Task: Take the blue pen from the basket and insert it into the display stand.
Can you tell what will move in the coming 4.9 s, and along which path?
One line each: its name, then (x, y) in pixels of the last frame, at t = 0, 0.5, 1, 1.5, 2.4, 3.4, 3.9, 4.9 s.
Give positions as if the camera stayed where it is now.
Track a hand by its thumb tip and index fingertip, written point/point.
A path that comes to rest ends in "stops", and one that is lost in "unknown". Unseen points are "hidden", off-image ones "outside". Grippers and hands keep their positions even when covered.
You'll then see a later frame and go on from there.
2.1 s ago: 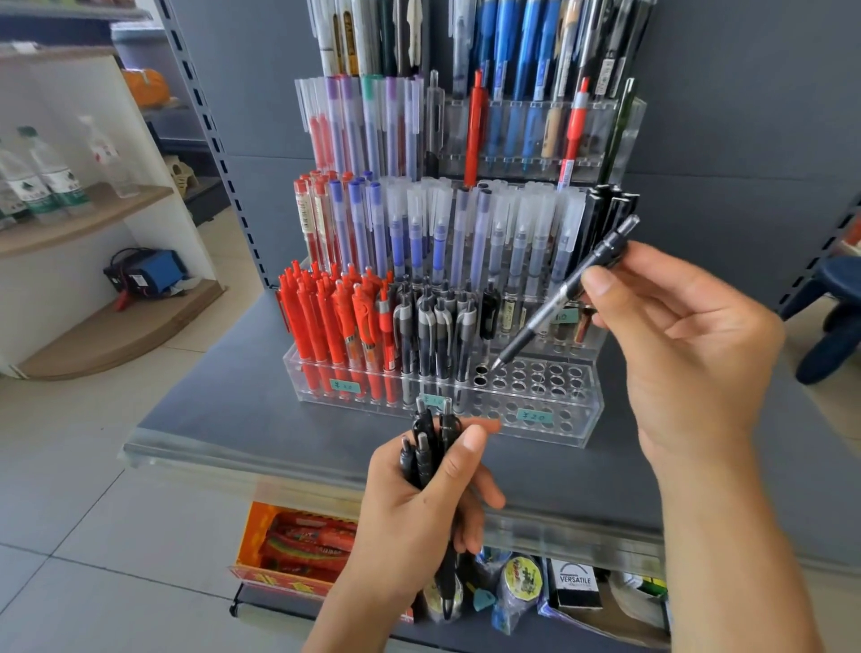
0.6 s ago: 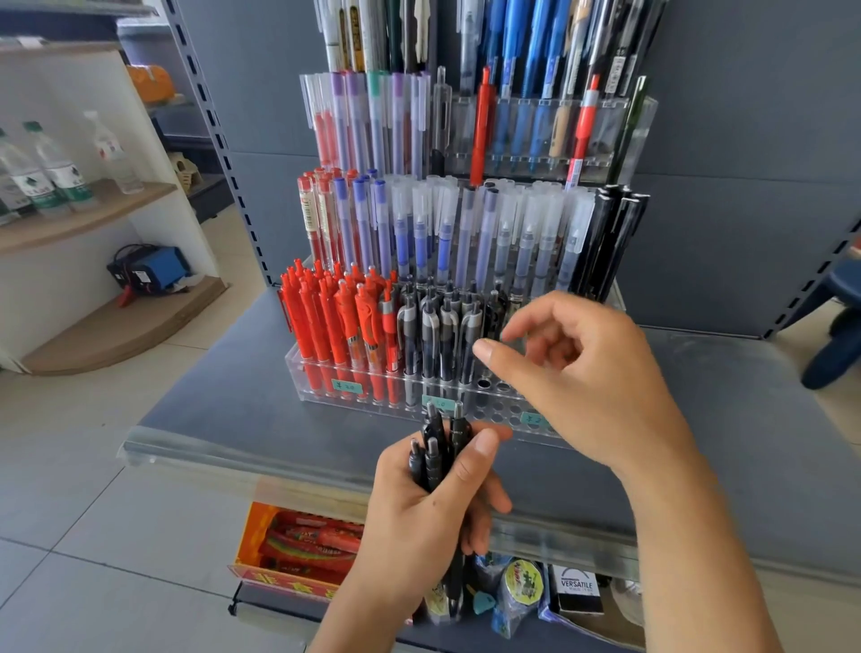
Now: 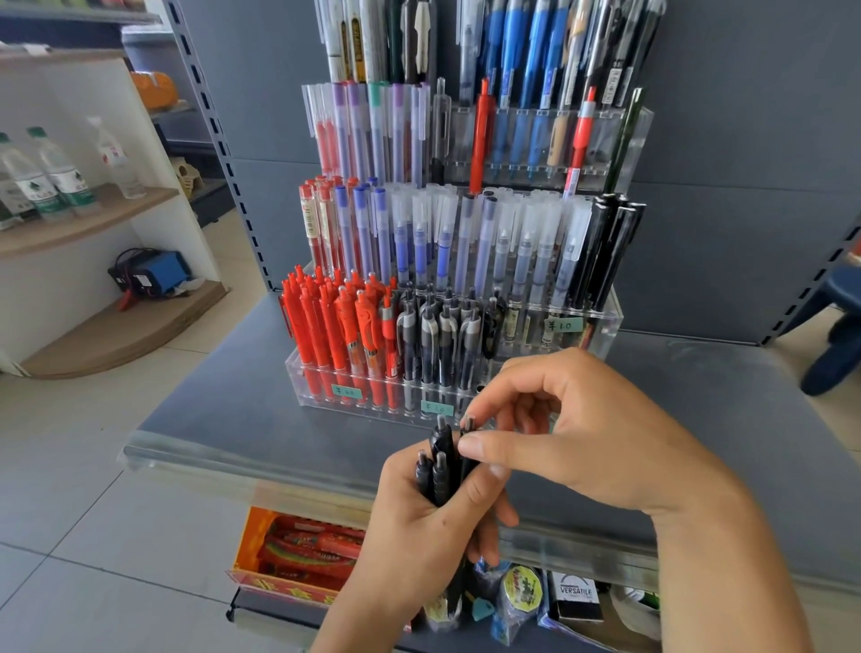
black click pen: (465, 451) (481, 429) (495, 384) (525, 324) (489, 352) stops
black click pen: hidden hidden hidden hidden hidden (459, 440) (466, 418) (555, 304)
left hand: (505, 454)/(501, 494) (506, 446)/(502, 503) (502, 442)/(509, 459) (479, 434)/(507, 457) (479, 432)/(507, 458) (499, 449)/(512, 491) (497, 441)/(520, 462) (496, 447)/(519, 458)
right hand: (456, 442)/(466, 429) (473, 435)/(463, 394) (521, 383)/(506, 346) (542, 310)/(555, 276) (490, 346)/(496, 313) (457, 440)/(461, 430) (468, 386)/(467, 361) (569, 288)/(591, 261)

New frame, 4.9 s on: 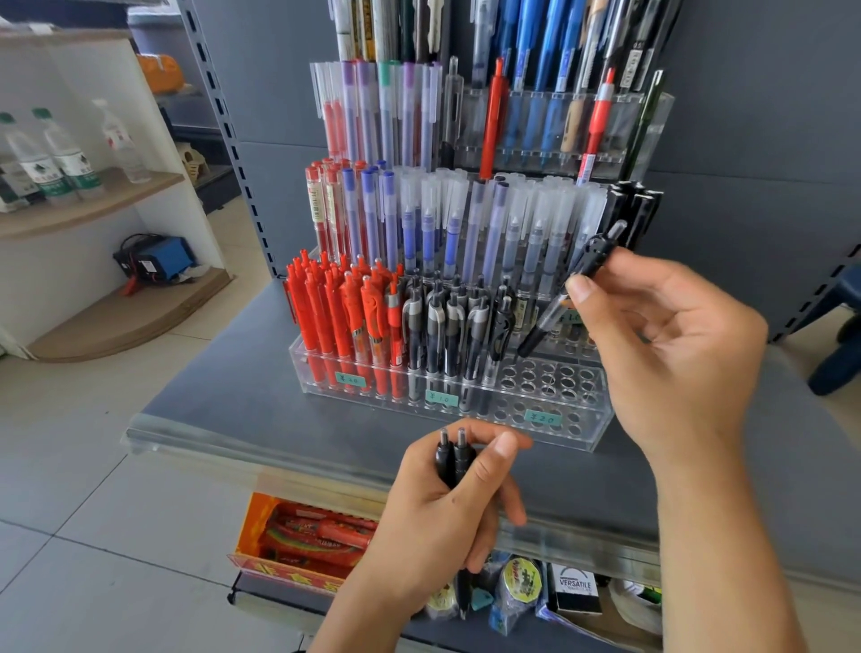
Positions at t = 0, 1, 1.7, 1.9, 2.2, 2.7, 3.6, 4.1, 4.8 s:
black click pen: (568, 292) (517, 325) (518, 323) (518, 323) (518, 323) (518, 323) (518, 323) hidden hidden
black click pen: hidden hidden (473, 463) (480, 459) (487, 432) (499, 402) (561, 313) (524, 331) (517, 332)
left hand: (502, 438)/(525, 450) (503, 438)/(525, 451) (536, 465)/(518, 451) (535, 457)/(519, 460) (515, 427)/(491, 493) (516, 437)/(491, 496) (516, 441)/(507, 494) (514, 436)/(506, 490) (504, 433)/(512, 489)
right hand: (582, 276)/(605, 250) (516, 328)/(525, 310) (452, 457)/(466, 451) (469, 438)/(479, 437) (487, 401)/(489, 393) (508, 376)/(494, 335) (587, 292)/(596, 239) (542, 309)/(547, 252) (530, 334)/(535, 315)

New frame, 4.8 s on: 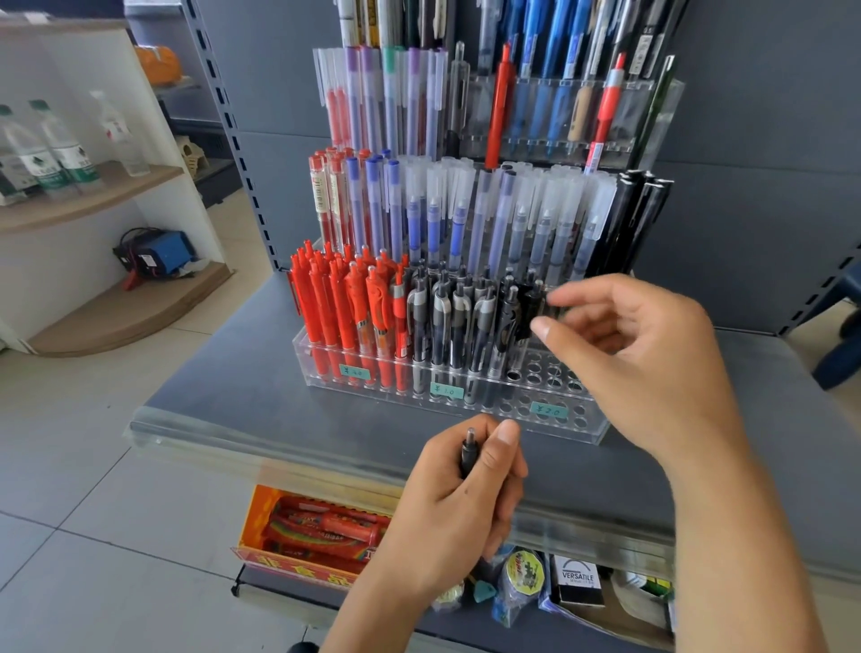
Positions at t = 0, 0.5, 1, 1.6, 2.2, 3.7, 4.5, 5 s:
black click pen: (468, 460) (481, 477) (498, 431) (516, 370) (560, 304) (515, 325) stops
left hand: (511, 424)/(518, 481) (542, 448)/(541, 469) (539, 443)/(498, 487) (545, 451)/(513, 478) (544, 452)/(520, 475) (407, 546)/(432, 568) outside outside
right hand: (537, 325)/(542, 306) (456, 454)/(479, 450) (521, 368)/(514, 365) (555, 340)/(553, 288) (589, 277)/(609, 237) (489, 433)/(497, 421) outside outside

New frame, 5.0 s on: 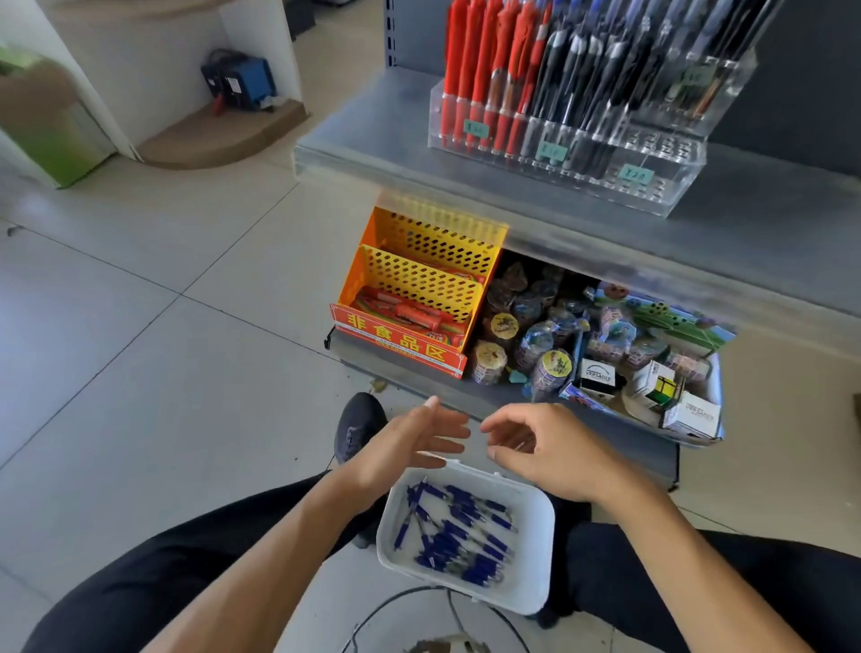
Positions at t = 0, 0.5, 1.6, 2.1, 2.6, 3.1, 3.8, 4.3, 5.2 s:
bunch of blue pens: hidden hidden hidden hidden hidden (431, 540) (399, 536) (402, 535) (410, 531)
left hand: (437, 394)/(470, 416) (446, 426)/(471, 454) (396, 473)/(432, 494) (392, 488)/(427, 507) (400, 491)/(429, 509) (443, 504)/(435, 498) (409, 496)/(415, 511) (411, 494)/(417, 511) (414, 494)/(424, 509)
right hand: (491, 448)/(478, 431) (484, 497)/(472, 481) (489, 530)/(486, 510) (495, 527)/(499, 511) (490, 554)/(488, 554) (434, 556)/(431, 553) (469, 533)/(471, 522) (460, 555)/(464, 550) (430, 572)/(428, 561)

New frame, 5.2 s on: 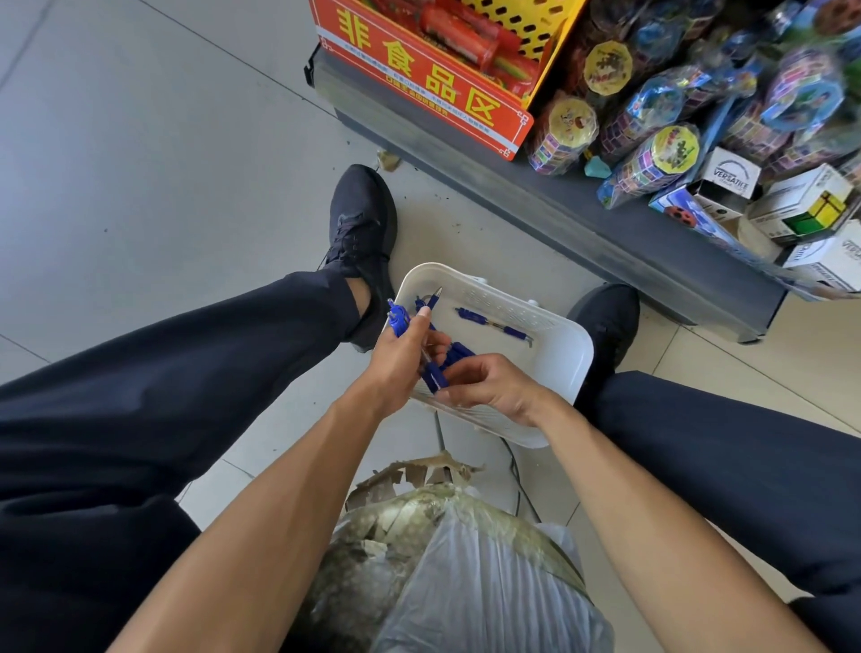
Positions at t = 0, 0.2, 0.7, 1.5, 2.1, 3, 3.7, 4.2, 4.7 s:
blue click pen: hidden hidden (472, 377) (458, 357) hidden hidden hidden hidden hidden
blue click pen: (494, 324) (494, 324) (494, 324) (494, 324) (492, 323) (482, 355) (443, 345) hidden hidden
left hand: (425, 310)/(436, 327) (426, 311)/(440, 332) (425, 309)/(440, 331) (463, 325)/(452, 327) (435, 311)/(444, 331) (440, 310)/(441, 330) (459, 320)/(443, 332) (437, 322)/(437, 322) (446, 314)/(434, 329)
right hand: (436, 396)/(434, 384) (467, 365)/(471, 363) (492, 382)/(487, 382) (457, 382)/(458, 367) (490, 351)/(490, 322) (491, 364)/(492, 366) (444, 361)/(438, 355) (486, 375)/(490, 360) (490, 375)/(486, 375)

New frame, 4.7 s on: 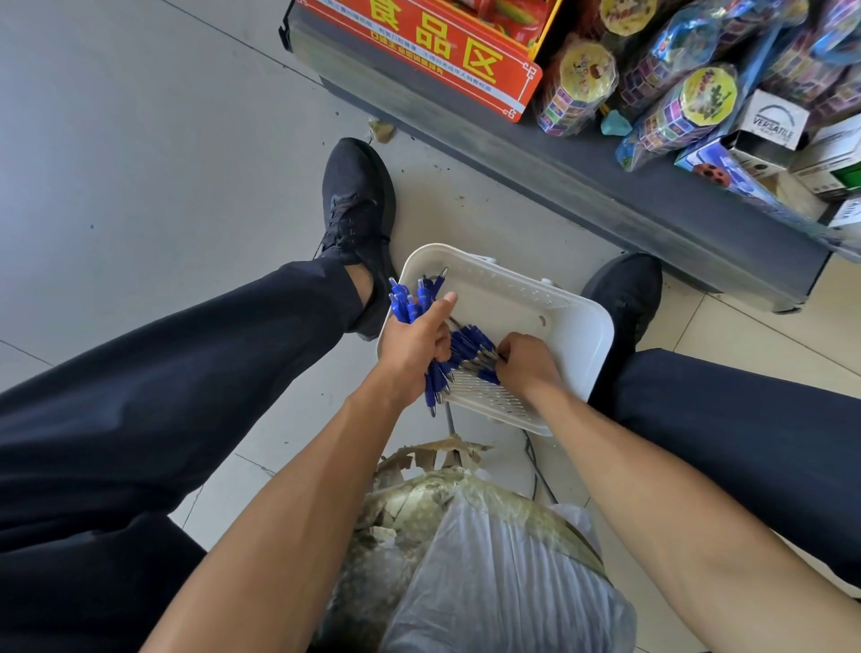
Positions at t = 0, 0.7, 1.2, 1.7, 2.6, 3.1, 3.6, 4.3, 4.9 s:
bunch of blue pens: (422, 341) (425, 343) (442, 347) (430, 346) stops
blue click pen: (492, 350) (452, 343) hidden hidden hidden hidden hidden hidden hidden
blue click pen: hidden hidden hidden (470, 343) (473, 336) (455, 354) hidden hidden hidden
blue click pen: hidden hidden hidden hidden hidden hidden hidden (481, 372) (470, 344)
left hand: (452, 299)/(440, 316) (474, 308)/(452, 319) (457, 307)/(465, 320) (457, 305)/(448, 322) (465, 315)/(453, 324) (487, 319)/(459, 327) (461, 322)/(455, 328) (463, 319)/(453, 325) (485, 314)/(470, 316)
right hand: (502, 358)/(498, 358) (449, 362)/(461, 348) (497, 357)/(500, 341) (473, 343)/(471, 322) (474, 390)/(481, 375) (455, 403)/(456, 389) (490, 354)/(486, 342) (493, 380)/(487, 374) (470, 365)/(479, 336)

